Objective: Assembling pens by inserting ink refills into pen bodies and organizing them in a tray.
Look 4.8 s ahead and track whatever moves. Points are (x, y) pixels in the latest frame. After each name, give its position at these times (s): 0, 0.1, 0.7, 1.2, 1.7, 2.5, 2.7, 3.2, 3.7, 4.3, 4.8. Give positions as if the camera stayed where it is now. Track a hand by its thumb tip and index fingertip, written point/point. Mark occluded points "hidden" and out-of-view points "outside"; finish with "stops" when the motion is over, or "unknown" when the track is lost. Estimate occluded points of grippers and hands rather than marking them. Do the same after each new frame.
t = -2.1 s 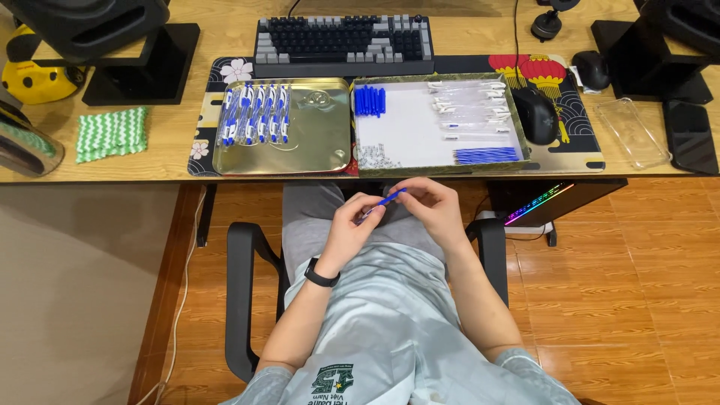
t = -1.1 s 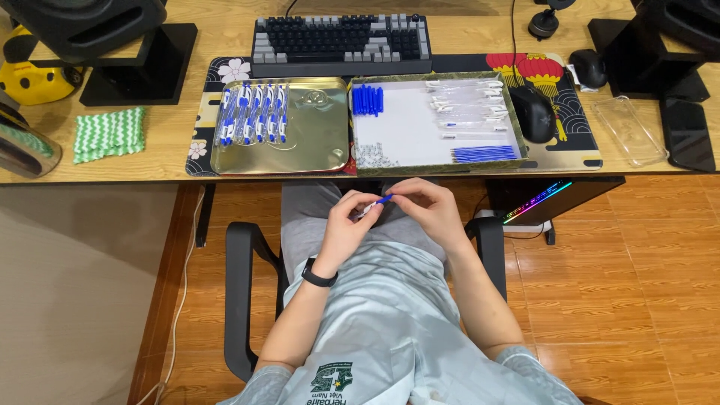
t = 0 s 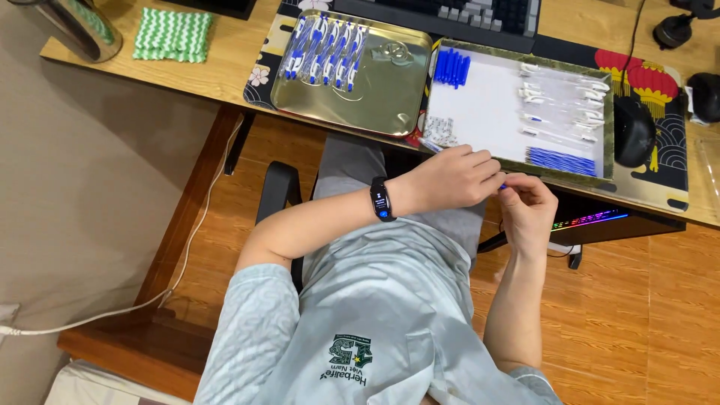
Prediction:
clear pen with white clip: (491, 186) (490, 187) (475, 199) (474, 201) (386, 115) (384, 67) (368, 45) (371, 45) (368, 47) (368, 58) (368, 58)
blue pen insert: (503, 186) (506, 189) (492, 204) hidden hidden hidden hidden hidden hidden hidden hidden
left hand: (501, 185)/(492, 176) (498, 183)/(496, 176) (480, 206)/(487, 196) (475, 208)/(485, 193) (383, 106)/(392, 91) (379, 78)/(383, 68) (377, 73)/(374, 71) (375, 70)/(368, 74) (374, 74)/(370, 77) (394, 82)/(392, 76) (467, 147)/(468, 143)
right hand: (505, 187)/(508, 181) (525, 190)/(521, 172) (510, 221)/(544, 157) (493, 225)/(507, 155) (545, 208)/(570, 157) (525, 187)/(554, 153) (520, 182)/(541, 152) (527, 181)/(558, 144) (529, 176)/(543, 143) (565, 127)/(565, 119) (551, 124)/(558, 115)

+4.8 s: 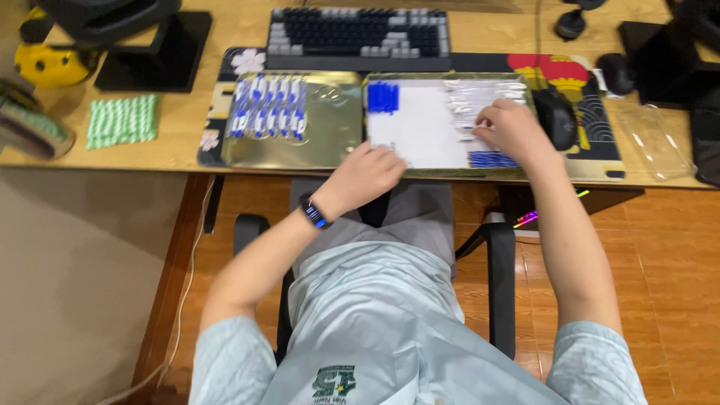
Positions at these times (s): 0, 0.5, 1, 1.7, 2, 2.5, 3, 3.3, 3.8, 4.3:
empty clear pen barrel: (490, 139) (490, 139) (490, 139) (490, 139) (490, 139) (490, 139) (490, 139) (493, 136) (403, 203) (380, 170)
left hand: (400, 171)/(400, 168) (433, 153)/(419, 153) (431, 164)/(419, 163) (433, 165)/(423, 162) (424, 172)/(410, 174) (410, 182)/(404, 180) (401, 208)/(399, 211) (400, 207)/(397, 210) (405, 207)/(400, 184) (370, 192)/(376, 176)
right hand: (475, 133)/(480, 124) (411, 206)/(405, 200) (368, 217)/(354, 199) (387, 220)/(374, 198) (464, 162)/(457, 144) (501, 156)/(500, 149) (495, 145)/(494, 137) (493, 141)/(496, 137) (422, 204)/(414, 201) (397, 145)/(394, 140)

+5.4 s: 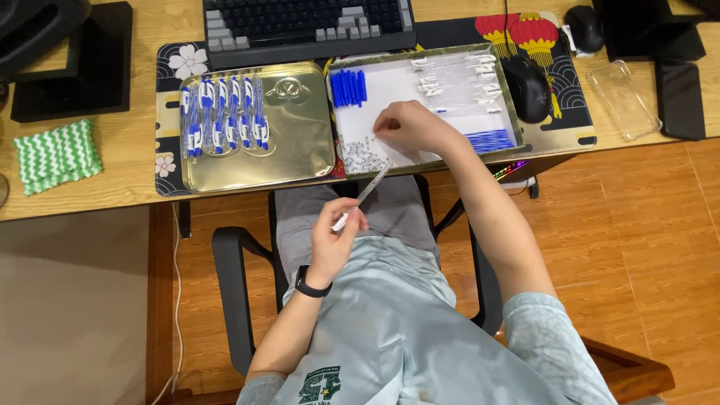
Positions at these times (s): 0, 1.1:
empty clear pen barrel: (362, 197) (372, 220)
left hand: (356, 211)/(358, 202) (378, 219)/(376, 206)
right hand: (378, 137)/(375, 134) (390, 214)/(378, 212)

